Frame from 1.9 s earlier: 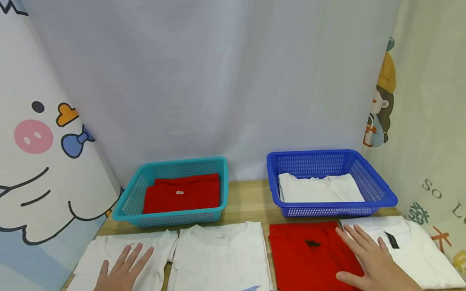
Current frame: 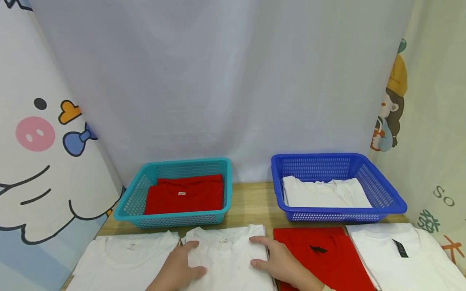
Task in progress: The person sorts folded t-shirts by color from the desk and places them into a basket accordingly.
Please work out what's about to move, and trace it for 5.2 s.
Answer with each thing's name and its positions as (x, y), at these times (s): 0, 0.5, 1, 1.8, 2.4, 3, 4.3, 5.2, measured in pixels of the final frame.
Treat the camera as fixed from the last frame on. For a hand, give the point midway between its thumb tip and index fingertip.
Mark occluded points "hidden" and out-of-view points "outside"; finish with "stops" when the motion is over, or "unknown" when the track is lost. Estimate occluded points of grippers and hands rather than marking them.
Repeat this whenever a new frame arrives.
white t-shirt with blue print: (227, 265) (228, 262) (230, 263) (242, 257) (274, 234) (311, 195) (329, 179) (329, 184)
left hand: (202, 251) (202, 243) (200, 241) (206, 232) (234, 207) (271, 173) (295, 163) (300, 168)
right hand: (246, 245) (248, 242) (249, 241) (266, 229) (294, 203) (325, 171) (337, 162) (336, 169)

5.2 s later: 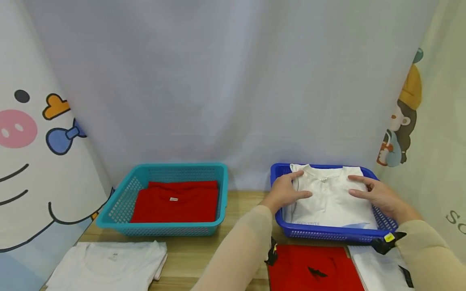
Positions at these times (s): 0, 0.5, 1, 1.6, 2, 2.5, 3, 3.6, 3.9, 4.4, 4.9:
red t-shirt with black tag: (316, 279) (316, 279) (316, 279) (316, 279) (316, 279) (316, 279) (312, 288) (292, 289) (261, 287) (237, 284) (237, 285)
left hand: (301, 179) (300, 178) (298, 179) (277, 208) (270, 249) (281, 270) (284, 280) (264, 286) (237, 285) (215, 282) unknown
right hand: (339, 182) (342, 181) (345, 175) (344, 190) (339, 230) (324, 264) (318, 279) (298, 282) (272, 284) unknown

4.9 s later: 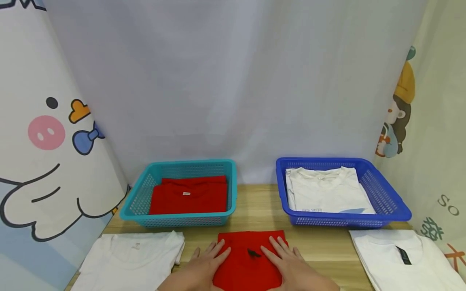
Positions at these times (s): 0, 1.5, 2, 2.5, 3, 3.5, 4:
red t-shirt with black tag: (251, 264) (253, 266) (256, 269) (257, 271) (256, 263) (242, 241) (216, 205)
right hand: (257, 262) (270, 260) (269, 255) (269, 256) (271, 248) (259, 224) (233, 191)

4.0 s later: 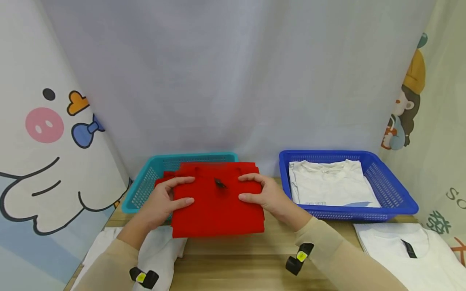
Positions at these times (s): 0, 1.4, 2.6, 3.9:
red t-shirt with black tag: (218, 200) (193, 178) (190, 184) (194, 190)
left hand: (193, 186) (176, 169) (177, 174) (172, 201)
right hand: (236, 185) (207, 170) (207, 178) (219, 196)

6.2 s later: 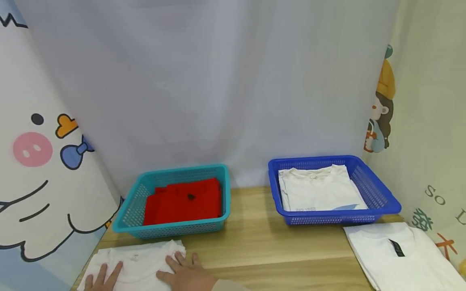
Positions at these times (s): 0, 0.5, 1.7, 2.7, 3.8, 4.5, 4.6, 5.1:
plain white t-shirt with pale label: (135, 276) (159, 274) (235, 270) (244, 270) (246, 274) (245, 270) (248, 268) (268, 249)
left hand: (130, 276) (154, 281) (231, 269) (208, 249) (216, 259) (213, 256) (213, 254) (229, 232)
right hand: (159, 279) (185, 283) (264, 277) (276, 249) (268, 252) (271, 254) (274, 252) (295, 227)

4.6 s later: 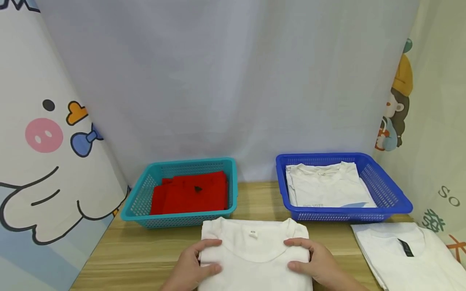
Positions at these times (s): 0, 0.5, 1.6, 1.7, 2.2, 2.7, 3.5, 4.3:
plain white t-shirt with pale label: (256, 261) (277, 243) (329, 183) (330, 182) (340, 176) (340, 174) (335, 180) (333, 188)
left hand: (219, 246) (236, 226) (287, 173) (289, 172) (298, 167) (300, 166) (300, 171) (304, 176)
right hand: (280, 246) (302, 223) (343, 167) (344, 165) (353, 158) (353, 156) (346, 164) (346, 164)

